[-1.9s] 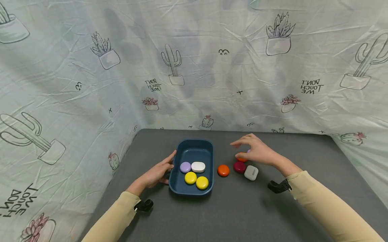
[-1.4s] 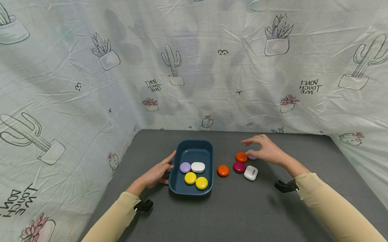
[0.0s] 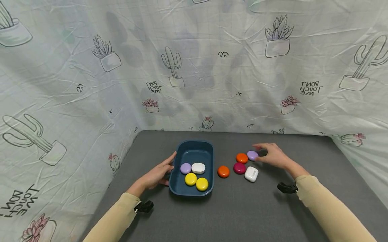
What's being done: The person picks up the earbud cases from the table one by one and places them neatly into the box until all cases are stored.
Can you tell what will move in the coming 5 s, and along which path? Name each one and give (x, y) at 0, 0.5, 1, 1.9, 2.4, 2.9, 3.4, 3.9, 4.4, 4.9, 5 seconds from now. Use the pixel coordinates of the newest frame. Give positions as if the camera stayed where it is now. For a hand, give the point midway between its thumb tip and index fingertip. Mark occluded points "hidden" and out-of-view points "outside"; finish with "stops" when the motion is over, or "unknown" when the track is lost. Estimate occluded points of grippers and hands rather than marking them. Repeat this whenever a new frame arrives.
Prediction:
round lavender earbud case: (252, 155) (252, 156) (252, 156) (253, 156) (253, 149) (238, 144) (219, 145) (210, 150) (206, 155) stops
right hand: (253, 153) (252, 156) (252, 156) (252, 156) (252, 150) (237, 146) (219, 147) (209, 151) (205, 156) stops

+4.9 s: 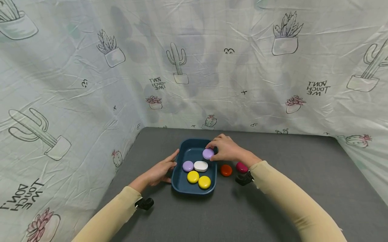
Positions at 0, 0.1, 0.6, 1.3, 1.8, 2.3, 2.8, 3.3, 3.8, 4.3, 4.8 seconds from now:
right hand: (206, 156) (207, 156) (210, 151) (218, 148) (231, 151) (246, 158) (256, 166) (257, 168) (257, 174) (256, 178) (256, 179)

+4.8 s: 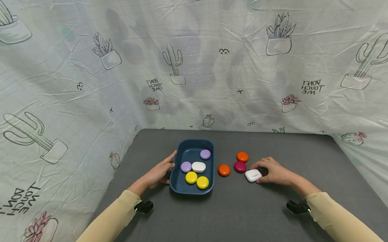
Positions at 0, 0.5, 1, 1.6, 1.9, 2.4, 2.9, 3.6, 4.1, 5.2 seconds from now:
white rectangular earbud case: (253, 175) (255, 171) (243, 152) (216, 147) (206, 148) (199, 150) (194, 158) stops
right hand: (253, 177) (254, 173) (242, 154) (215, 149) (205, 149) (197, 151) (196, 151) (206, 148) (225, 146) (244, 156)

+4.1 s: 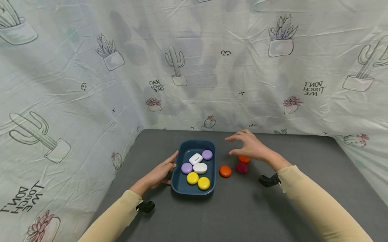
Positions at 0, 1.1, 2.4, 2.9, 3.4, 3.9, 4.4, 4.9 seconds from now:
round orange earbud case: (244, 158) (244, 158) (244, 157) (245, 155) (238, 146) (220, 150) (208, 154) (209, 162)
right hand: (227, 148) (246, 157) (244, 159) (245, 156) (237, 148) (218, 152) (208, 156) (209, 155)

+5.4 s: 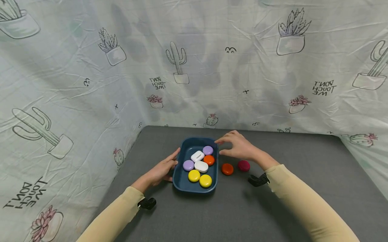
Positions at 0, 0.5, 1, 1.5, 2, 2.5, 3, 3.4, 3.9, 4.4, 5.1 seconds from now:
round magenta earbud case: (244, 165) (244, 165) (244, 165) (244, 165) (244, 165) (244, 167) (244, 167) (244, 167) (244, 166) (236, 154) (205, 157)
right hand: (216, 149) (226, 151) (238, 157) (242, 165) (243, 169) (242, 169) (243, 170) (243, 170) (242, 169) (234, 157) (203, 160)

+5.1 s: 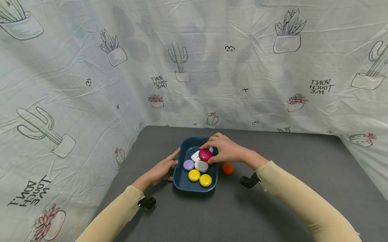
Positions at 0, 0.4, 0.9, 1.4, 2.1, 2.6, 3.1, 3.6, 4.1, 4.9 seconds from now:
round magenta earbud case: (205, 155) (195, 162) (185, 171) (185, 175) stops
right hand: (203, 157) (192, 165) (192, 163) (207, 154) (223, 151) (228, 154) (229, 162) (228, 168) (227, 171) (226, 171)

